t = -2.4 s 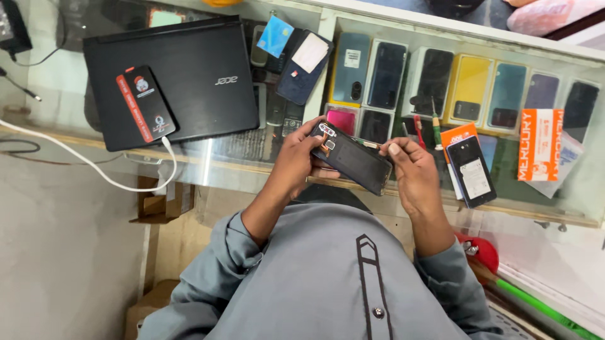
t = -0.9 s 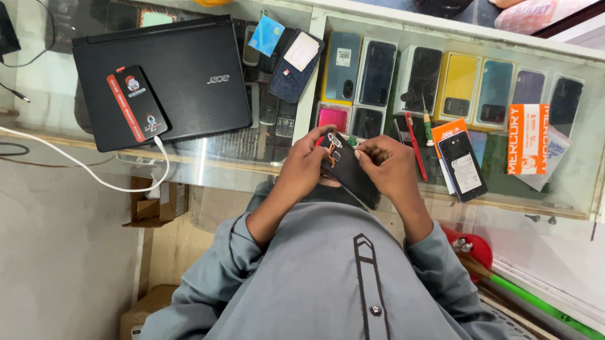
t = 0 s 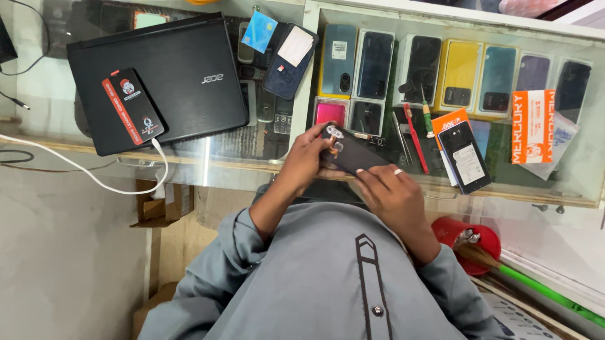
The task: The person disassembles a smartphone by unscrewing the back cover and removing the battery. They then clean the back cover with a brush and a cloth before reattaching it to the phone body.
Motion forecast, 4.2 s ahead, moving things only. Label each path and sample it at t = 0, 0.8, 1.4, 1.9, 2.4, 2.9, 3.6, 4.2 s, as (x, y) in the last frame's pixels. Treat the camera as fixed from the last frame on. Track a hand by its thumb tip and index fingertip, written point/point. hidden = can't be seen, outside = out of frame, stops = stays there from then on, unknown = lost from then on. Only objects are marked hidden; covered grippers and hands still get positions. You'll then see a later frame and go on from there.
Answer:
blue phone back cover: (357, 156) (425, 170) (426, 174) (403, 154) (386, 147) (383, 150) (378, 165) (375, 173)
smartphone body with exposed internals: (369, 142) (369, 142) (360, 131) (375, 117) (410, 113) (411, 119) (414, 132) (414, 131)
left hand: (328, 140)/(338, 125) (349, 162)/(360, 124) (358, 152)/(348, 123) (336, 112)/(366, 105) (346, 122)/(388, 117) (364, 141)/(382, 128) (357, 151)/(377, 144) (357, 156)/(379, 149)
right hand: (359, 183)/(361, 171) (438, 188)/(444, 180) (433, 188)/(440, 176) (428, 178)/(436, 163) (408, 166)/(413, 156) (407, 171)/(412, 160) (404, 162)/(416, 132) (397, 158)/(400, 140)

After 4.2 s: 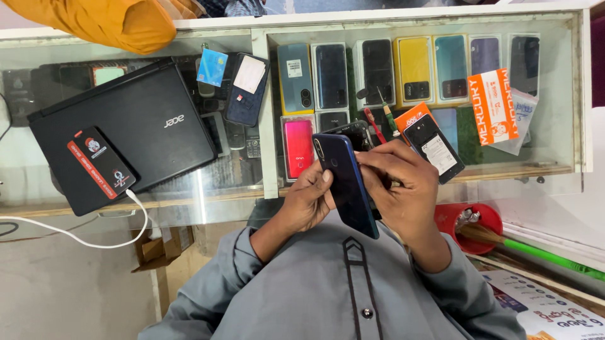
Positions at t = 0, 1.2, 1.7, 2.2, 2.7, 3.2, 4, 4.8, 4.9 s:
blue phone back cover: (346, 184) (347, 188) (346, 186) (347, 186) (347, 187) (342, 187) (342, 192) (342, 200) (342, 200)
smartphone body with exposed internals: (359, 146) (364, 159) (369, 169) (368, 167) (368, 167) (363, 167) (357, 159) stops
left hand: (327, 169)/(348, 158) (329, 171)/(349, 161) (329, 170)/(350, 159) (330, 170)/(349, 157) (329, 170)/(349, 158) (324, 171)/(344, 158) (320, 179)/(339, 162) (320, 191)/(345, 177) (319, 193)/(343, 177)
right hand: (361, 167)/(358, 151) (359, 168)/(358, 148) (360, 170)/(355, 156) (357, 166)/(356, 153) (358, 166)/(353, 152) (353, 170)/(351, 159) (364, 166)/(368, 159) (363, 177)/(378, 168) (363, 178)/(376, 168)

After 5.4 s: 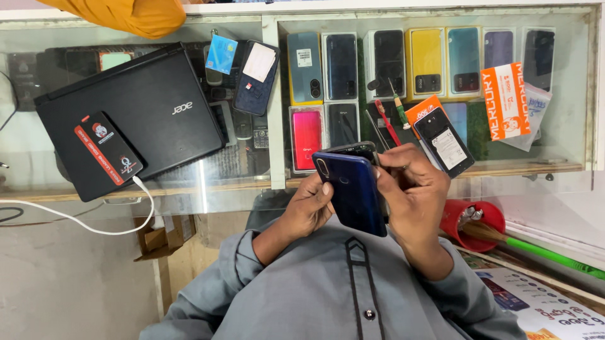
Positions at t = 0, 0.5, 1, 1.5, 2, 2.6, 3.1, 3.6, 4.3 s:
blue phone back cover: (352, 192) (350, 186) (345, 157) (350, 133) (358, 131) (364, 134) (364, 140) (361, 146) (363, 171)
left hand: (328, 184)/(352, 171) (324, 177)/(347, 163) (320, 151)/(340, 135) (333, 131)/(346, 113) (346, 135)/(353, 114) (354, 141)/(359, 120) (355, 147)/(359, 128) (341, 144)/(354, 137) (340, 164)/(355, 155)
right hand: (375, 168)/(379, 162) (371, 168)/(373, 154) (356, 176)/(378, 142) (343, 181)/(381, 121) (354, 180)/(387, 120) (357, 185)/(395, 127) (387, 166)/(392, 144) (396, 160)/(398, 148) (387, 158)/(392, 148)

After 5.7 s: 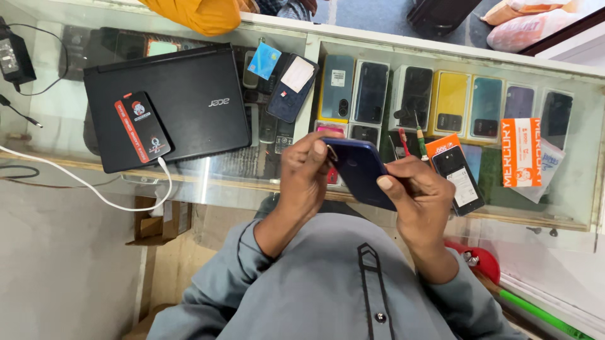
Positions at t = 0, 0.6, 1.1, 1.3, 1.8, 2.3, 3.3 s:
blue phone back cover: (361, 173) (366, 161) (364, 154) (364, 152) (361, 150) (373, 168) (356, 164)
left hand: (321, 139)/(343, 131) (340, 155)/(343, 148) (320, 145)/(329, 139) (310, 140)/(322, 134) (301, 127)/(317, 127) (327, 134)/(336, 115) (320, 136)/(338, 137)
right hand: (383, 176)/(388, 164) (380, 163)/(391, 151) (402, 160)/(411, 155) (401, 168)/(412, 156) (398, 166)/(411, 157) (383, 176)/(399, 166) (361, 171)/(375, 159)

